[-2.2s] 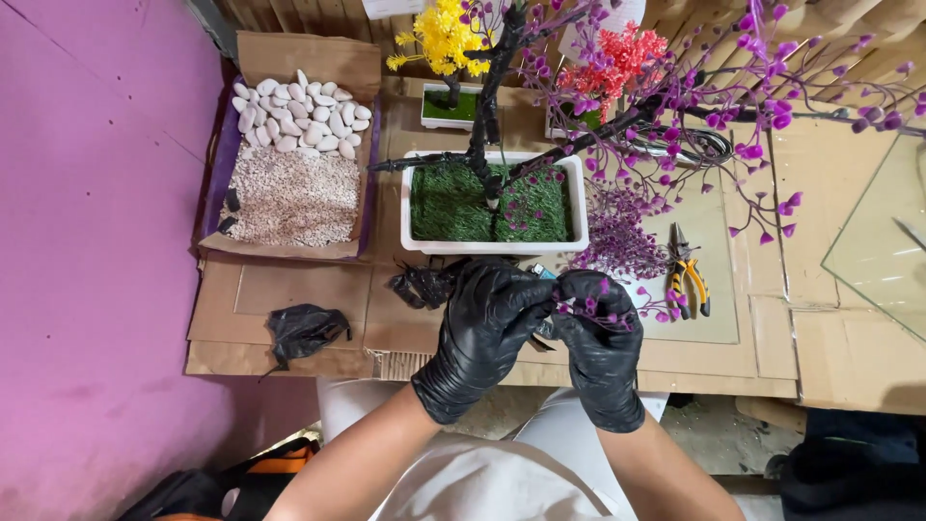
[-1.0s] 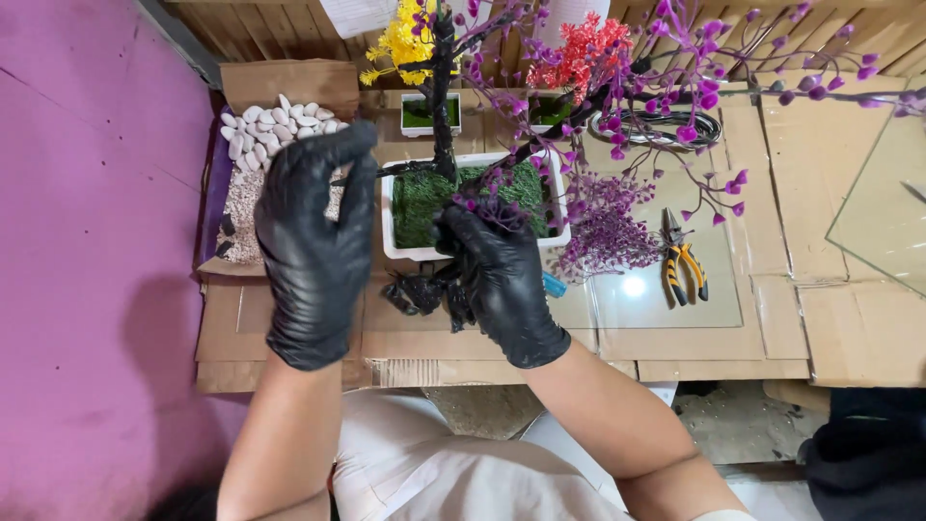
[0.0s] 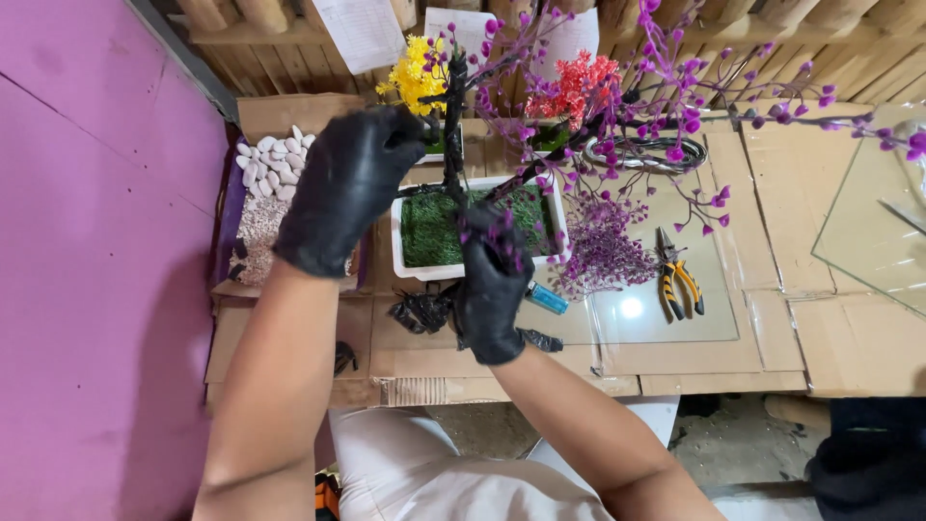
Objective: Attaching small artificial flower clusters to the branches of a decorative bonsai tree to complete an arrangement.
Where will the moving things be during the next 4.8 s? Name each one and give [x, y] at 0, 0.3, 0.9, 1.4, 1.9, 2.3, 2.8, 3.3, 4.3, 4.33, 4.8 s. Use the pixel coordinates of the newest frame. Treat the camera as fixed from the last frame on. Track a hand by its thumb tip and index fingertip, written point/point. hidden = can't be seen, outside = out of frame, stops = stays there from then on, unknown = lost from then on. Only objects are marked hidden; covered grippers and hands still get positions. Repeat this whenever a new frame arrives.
purple flower sprig: [496, 236] [543, 374] [532, 398] [541, 303] [505, 203] [500, 197] [504, 185] [499, 185] [507, 176] stops
left hand: [428, 147]/[431, 139] [457, 272]/[464, 268] [500, 308]/[504, 294] [427, 204]/[422, 179] [458, 146]/[455, 126] [462, 141]/[458, 128] [472, 144]/[459, 122] [453, 143]/[458, 129] [454, 147]/[460, 130] [455, 147]/[461, 130] [433, 142]/[441, 126]
right hand: [468, 232]/[478, 216] [475, 329]/[487, 322] [500, 334]/[503, 311] [493, 246]/[501, 233] [471, 177]/[484, 151] [520, 170]/[496, 143] [514, 153]/[489, 133] [514, 160]/[493, 132] [519, 147]/[500, 127] stops

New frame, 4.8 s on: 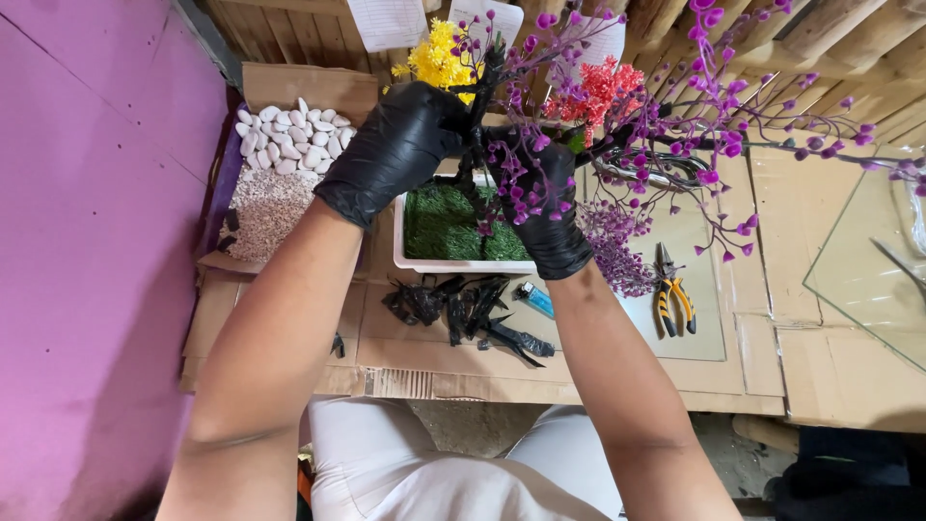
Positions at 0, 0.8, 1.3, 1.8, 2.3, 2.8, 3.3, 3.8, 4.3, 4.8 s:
purple flower sprig: hidden hidden hidden hidden hidden hidden [627, 266] [694, 244] [709, 242] [711, 246]
left hand: [455, 136]/[467, 121] [454, 138]/[468, 115] [469, 142]/[480, 127] [439, 275]/[436, 240] [538, 362]/[542, 329] [601, 302]/[598, 273] [597, 297]/[594, 271] [639, 280]/[615, 245] [641, 253]/[637, 246] [659, 270]/[660, 263]
right hand: [534, 150]/[524, 131] [540, 153]/[522, 129] [498, 168]/[511, 132] [590, 299]/[595, 273] [614, 322]/[625, 308] [611, 276]/[610, 258] [626, 264]/[623, 254] [694, 230]/[694, 231] [715, 231]/[717, 233] [709, 232]/[717, 229]

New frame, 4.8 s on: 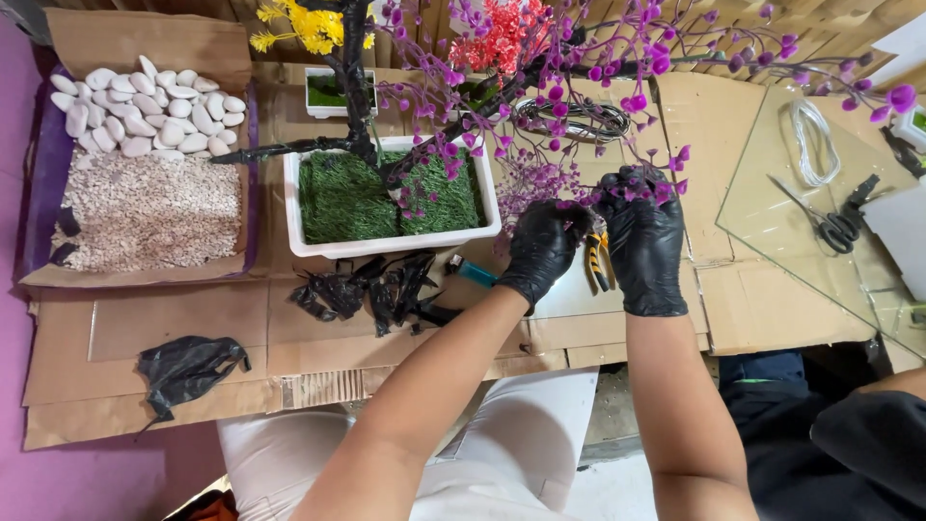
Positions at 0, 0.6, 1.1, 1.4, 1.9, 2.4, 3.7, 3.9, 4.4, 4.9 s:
purple flower sprig: [634, 192] [679, 186] [624, 251] [512, 331] [464, 368] [449, 363] [184, 81] [139, 54] [31, 261] [34, 194]
left hand: [585, 225]/[586, 217] [571, 209]/[557, 178] [524, 275]/[525, 259] [443, 321]/[446, 313] [405, 363]/[404, 353] [389, 364]/[392, 351] [198, 161]/[161, 123] [168, 140]/[120, 99] [153, 184]/[117, 163] [168, 173]/[163, 176]
right hand: [631, 178]/[638, 174] [668, 186]/[674, 190] [608, 271]/[597, 260] [469, 359]/[483, 319] [399, 372]/[405, 352] [398, 366]/[394, 351] [156, 151]/[139, 145] [149, 134]/[135, 125] [248, 251]/[234, 235] [226, 180]/[203, 149]

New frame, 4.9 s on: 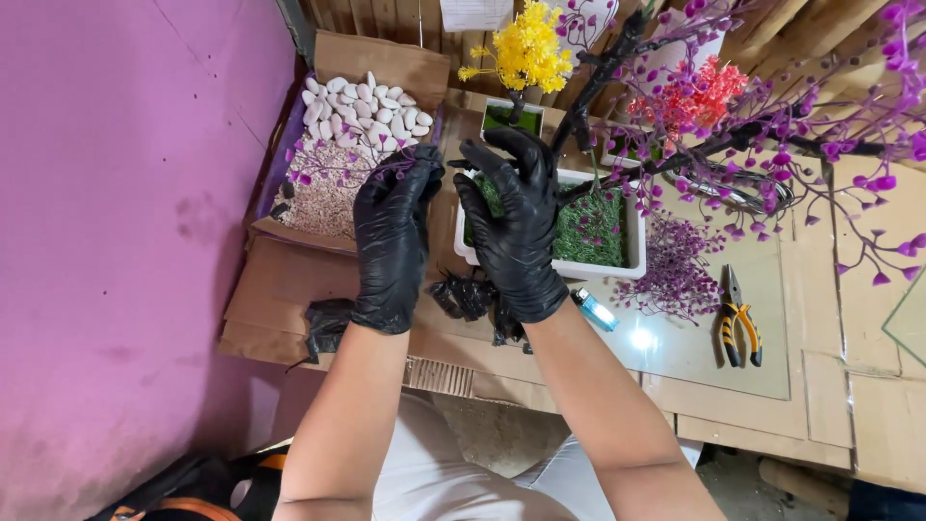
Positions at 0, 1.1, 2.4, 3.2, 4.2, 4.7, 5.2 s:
purple flower sprig: [344, 159] [359, 195] [371, 192] [371, 195] [383, 196] stops
purple flower sprig: hidden hidden hidden hidden hidden [700, 289] [721, 309]
left hand: [429, 161]/[422, 163] [457, 175]/[440, 148] [467, 172]/[434, 147] [449, 176]/[443, 152] [522, 293]/[511, 275] [571, 324]/[564, 307] [660, 351]/[664, 312]
right hand: [466, 175]/[466, 147] [453, 168]/[455, 154] [456, 166]/[451, 156] [460, 168]/[457, 156] [693, 310]/[701, 299] [707, 279]/[710, 280] [725, 296]/[730, 291]

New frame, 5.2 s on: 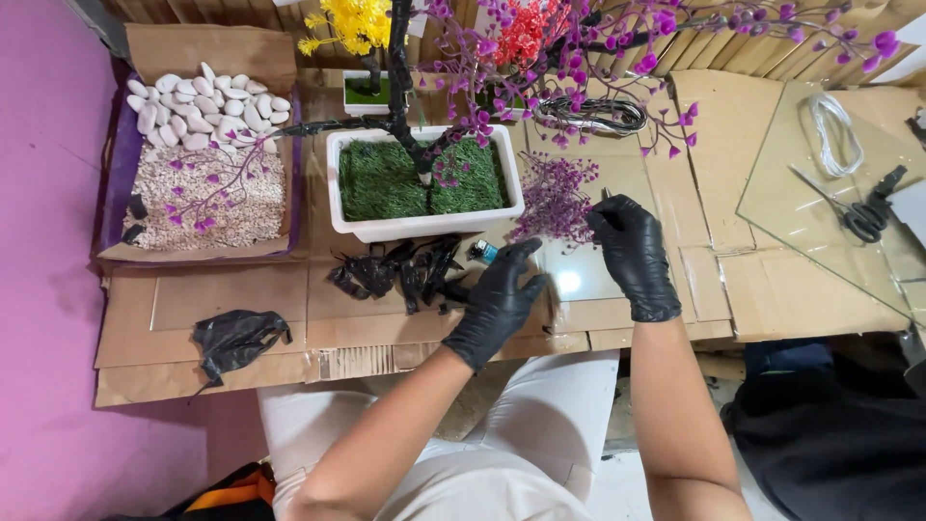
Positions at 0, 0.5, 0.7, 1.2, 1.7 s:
purple flower sprig: [589, 226] [618, 232] [586, 239] [493, 231] [442, 290]
left hand: [546, 277]/[541, 241] [569, 259]/[569, 237] [584, 268]/[575, 254] [513, 263]/[512, 268] [422, 281]/[415, 276]
right hand: [590, 213]/[592, 208] [622, 211]/[626, 208] [596, 228]/[607, 227] [544, 256]/[554, 242] [423, 286]/[429, 268]

